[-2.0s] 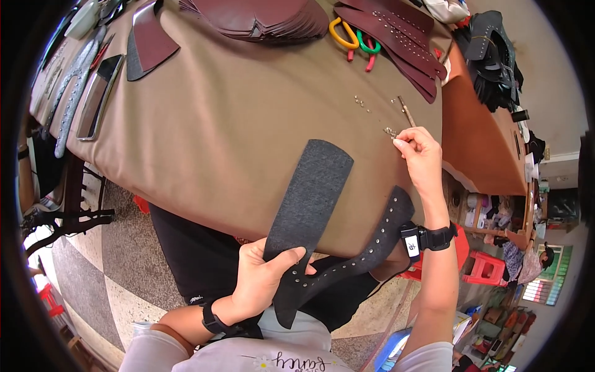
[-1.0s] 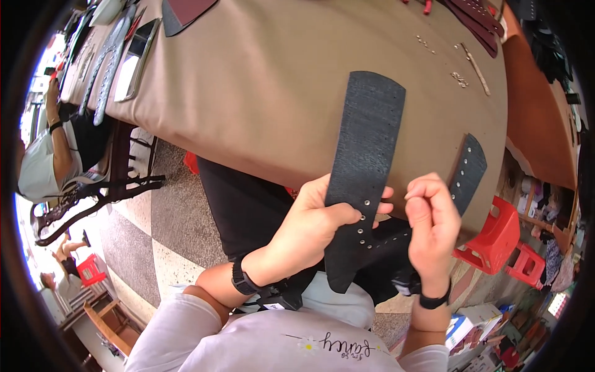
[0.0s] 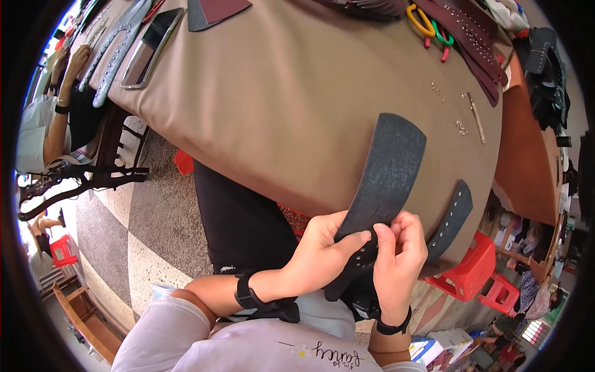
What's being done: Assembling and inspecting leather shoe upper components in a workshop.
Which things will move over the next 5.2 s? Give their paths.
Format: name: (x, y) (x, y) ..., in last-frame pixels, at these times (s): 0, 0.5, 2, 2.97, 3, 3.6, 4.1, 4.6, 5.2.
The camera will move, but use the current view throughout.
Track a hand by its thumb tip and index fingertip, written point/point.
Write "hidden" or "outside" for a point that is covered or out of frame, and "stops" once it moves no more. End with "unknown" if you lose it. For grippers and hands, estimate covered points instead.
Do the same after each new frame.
U-shaped leather shoe upper, maroon with black backing: (361, 256) (359, 257) (310, 205) (293, 216) (295, 216) (306, 209) (323, 230) (346, 247) (359, 251)
small metal rivet: hidden hidden hidden hidden hidden (456, 132) (471, 141) (375, 217) (376, 219)
left hand: (369, 235)/(379, 227) (374, 229)/(383, 221) (315, 158)/(333, 139) (301, 186)/(318, 136) (302, 186)/(320, 136) (330, 179)/(329, 137) (342, 210)/(354, 175) (358, 224)/(367, 213) (365, 233)/(373, 222)
right hand: (380, 223)/(391, 228) (384, 214)/(395, 229) (377, 111)/(365, 111) (392, 119)/(379, 116) (414, 124)/(403, 120) (460, 136)/(462, 135) (472, 144)/(473, 147) (379, 218)/(380, 221) (383, 220)/(384, 222)

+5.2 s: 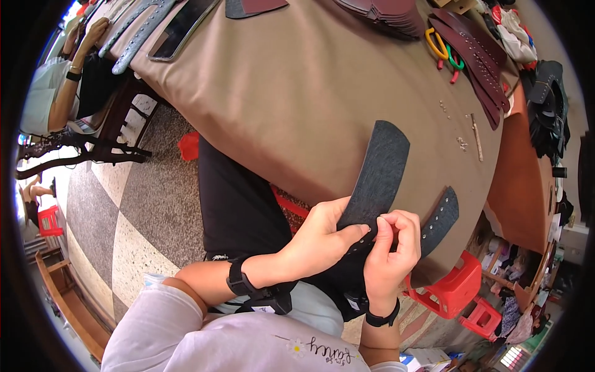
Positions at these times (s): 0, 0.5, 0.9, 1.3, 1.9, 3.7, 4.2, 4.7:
U-shaped leather shoe upper, maroon with black backing: (361, 246) (357, 232) (358, 229) (345, 242) (350, 245) (379, 246) (366, 254) (366, 254)
small metal rivet: hidden hidden hidden (473, 163) (457, 191) (392, 232) (387, 236) (387, 233)
left hand: (369, 228)/(376, 219) (359, 228)/(370, 214) (356, 225)/(363, 212) (367, 220)/(374, 210) (374, 218)/(381, 214) (388, 233)/(391, 229) (384, 234)/(390, 230) (387, 231)/(389, 234)
right hand: (385, 218)/(386, 220) (369, 230)/(375, 217) (366, 240)/(371, 220) (476, 166)/(476, 163) (456, 189)/(457, 190) (394, 231)/(394, 229) (391, 233)/(387, 229) (391, 233)/(384, 228)

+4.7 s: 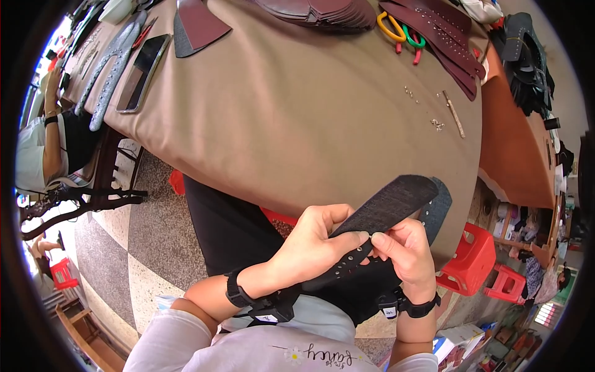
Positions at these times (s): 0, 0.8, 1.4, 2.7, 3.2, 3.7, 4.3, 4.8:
U-shaped leather shoe upper, maroon with black backing: (351, 260) (362, 255) (360, 250) (352, 252) (354, 241) (347, 245) stops
small metal rivet: hidden hidden hidden (442, 132) (444, 134) (437, 153) (434, 155) (432, 157)
left hand: (367, 235)/(371, 237) (358, 235)/(364, 228) (362, 222)/(366, 217) (375, 213)/(380, 204) (379, 206)/(384, 195) (378, 205)/(384, 195) (379, 198)/(380, 195) (378, 199)/(382, 193)
right hand: (374, 235)/(367, 231) (373, 234)/(374, 227) (372, 225)/(375, 203) (449, 132)/(453, 137) (448, 133)/(447, 134) (445, 153)/(440, 152) (443, 155)/(442, 157) (438, 157)/(441, 157)

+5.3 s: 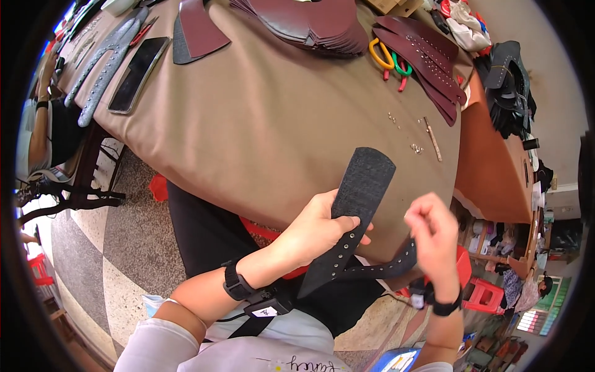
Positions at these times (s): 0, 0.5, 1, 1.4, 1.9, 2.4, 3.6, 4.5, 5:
U-shaped leather shoe upper, maroon with black backing: (333, 259) (342, 254) (356, 240) (337, 257) (333, 257) (336, 255) (344, 250) (338, 251) (339, 245)
small metal rivet: (406, 217) (366, 223) hidden hidden hidden hidden hidden hidden hidden
small metal rivet: hidden hidden hidden hidden (418, 154) (431, 166) (370, 210) hidden hidden
left hand: (358, 219)/(364, 211) (360, 227)/(369, 220) (352, 235)/(361, 218) (362, 228)/(365, 219) (358, 226)/(363, 224) (363, 220)/(369, 212) (365, 218)/(367, 221) (351, 229)/(363, 212) (361, 220)/(369, 214)
right hand: (408, 213)/(410, 214) (372, 223)/(373, 223) (364, 228)/(368, 225) (397, 213)/(392, 211) (423, 158)/(422, 156) (435, 171)/(436, 170) (376, 228)/(376, 211) (359, 229)/(364, 220) (428, 179)/(424, 176)

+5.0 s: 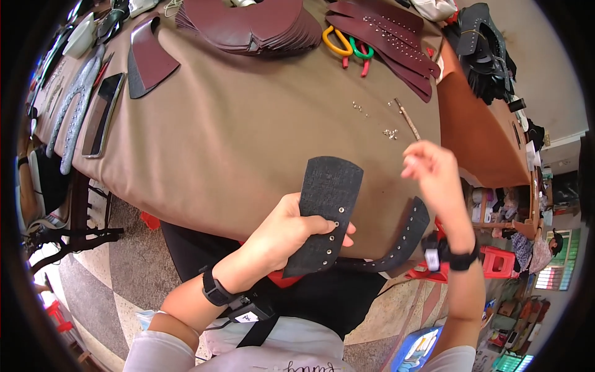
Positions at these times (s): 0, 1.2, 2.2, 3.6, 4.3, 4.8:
U-shaped leather shoe upper, maroon with black backing: (318, 251) (331, 270) (363, 242) (330, 240) (332, 234) (338, 237)
small metal rivet: hidden hidden hidden (383, 191) (374, 176) hidden
left hand: (336, 222)/(346, 213) (355, 232)/(363, 233) (357, 236)/(369, 216) (362, 196)/(368, 187) (358, 194)/(372, 182) (355, 196)/(365, 179)
right hand: (407, 162)/(402, 161) (370, 222)/(373, 221) (377, 213)/(381, 210) (385, 192)/(388, 193) (377, 176)/(380, 177) (373, 175)/(376, 179)

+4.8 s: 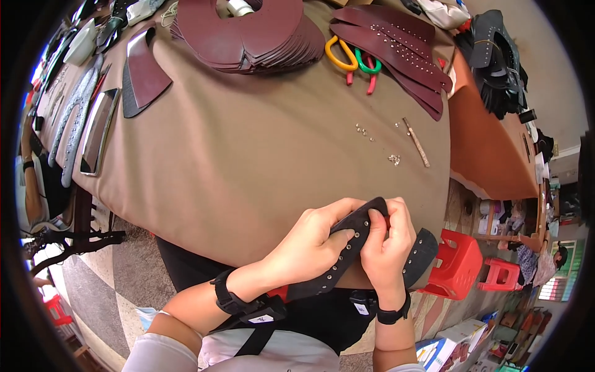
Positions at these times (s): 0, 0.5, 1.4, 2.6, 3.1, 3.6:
U-shaped leather shoe upper, maroon with black backing: (333, 272) (315, 286) outside (236, 140) (225, 133) (233, 136)
left hand: (353, 231)/(365, 211) (356, 227)/(363, 208) (283, 260)/(322, 255) (276, 119)/(288, 113) (288, 136)/(295, 111) (274, 143)/(288, 111)
right hand: (375, 208)/(377, 212) (374, 206)/(376, 210) (490, 337)/(490, 332) unknown

